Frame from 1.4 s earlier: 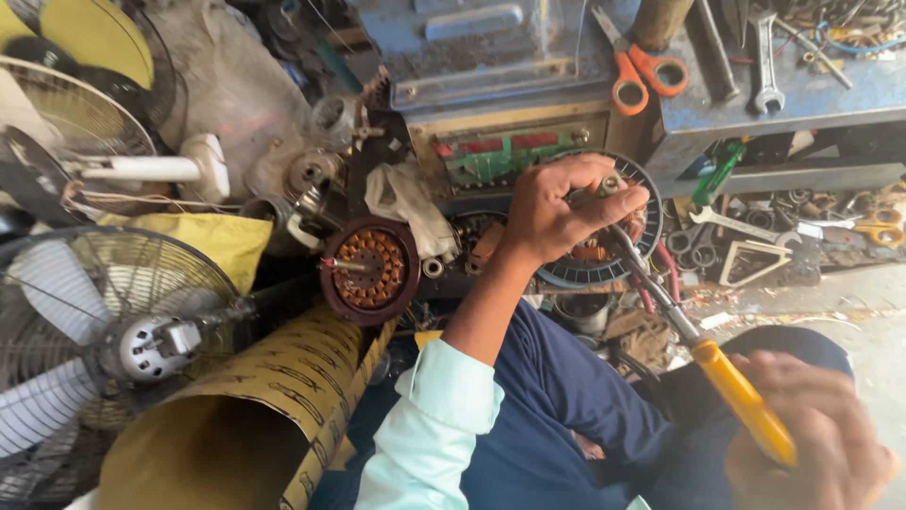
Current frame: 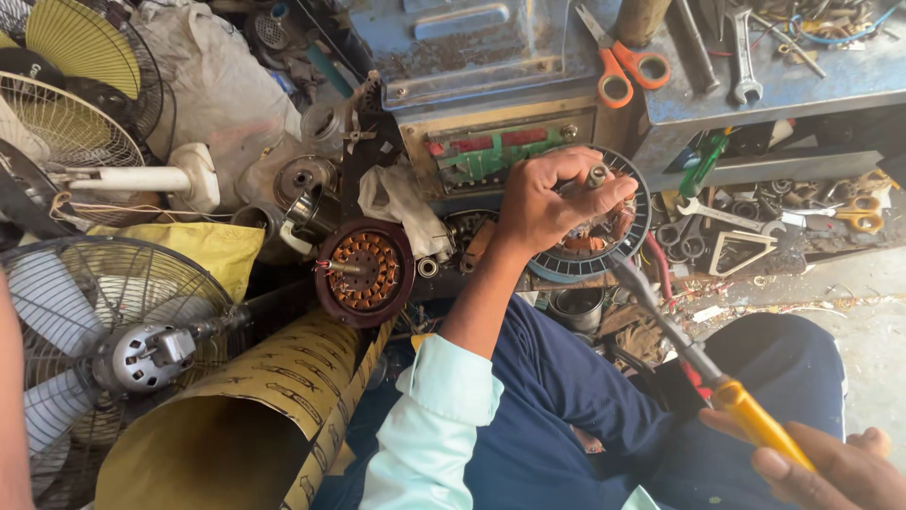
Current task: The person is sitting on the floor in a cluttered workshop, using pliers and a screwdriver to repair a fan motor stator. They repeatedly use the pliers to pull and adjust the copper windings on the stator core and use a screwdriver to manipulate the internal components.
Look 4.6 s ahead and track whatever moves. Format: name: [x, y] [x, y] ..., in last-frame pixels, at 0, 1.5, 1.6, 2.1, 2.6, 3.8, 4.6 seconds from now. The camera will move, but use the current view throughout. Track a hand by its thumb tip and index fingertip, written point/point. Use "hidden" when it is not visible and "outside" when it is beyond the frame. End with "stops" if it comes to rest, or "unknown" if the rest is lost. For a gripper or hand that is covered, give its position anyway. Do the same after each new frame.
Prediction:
pliers with yellow and red handles: [701, 366] [713, 281] [705, 291] [699, 296] [692, 291] [690, 294] [708, 335]
left hand: [624, 188]/[579, 199] [627, 196]/[617, 189] [630, 196]/[616, 185] [630, 193]/[586, 195] [626, 189]/[589, 199] [621, 184]/[591, 184] [620, 193]/[601, 178]
right hand: [745, 446]/[735, 412] [752, 347]/[748, 351] [751, 345]/[750, 351] [750, 330]/[736, 311] [719, 330]/[736, 362] [705, 346]/[725, 348] [705, 397]/[720, 384]

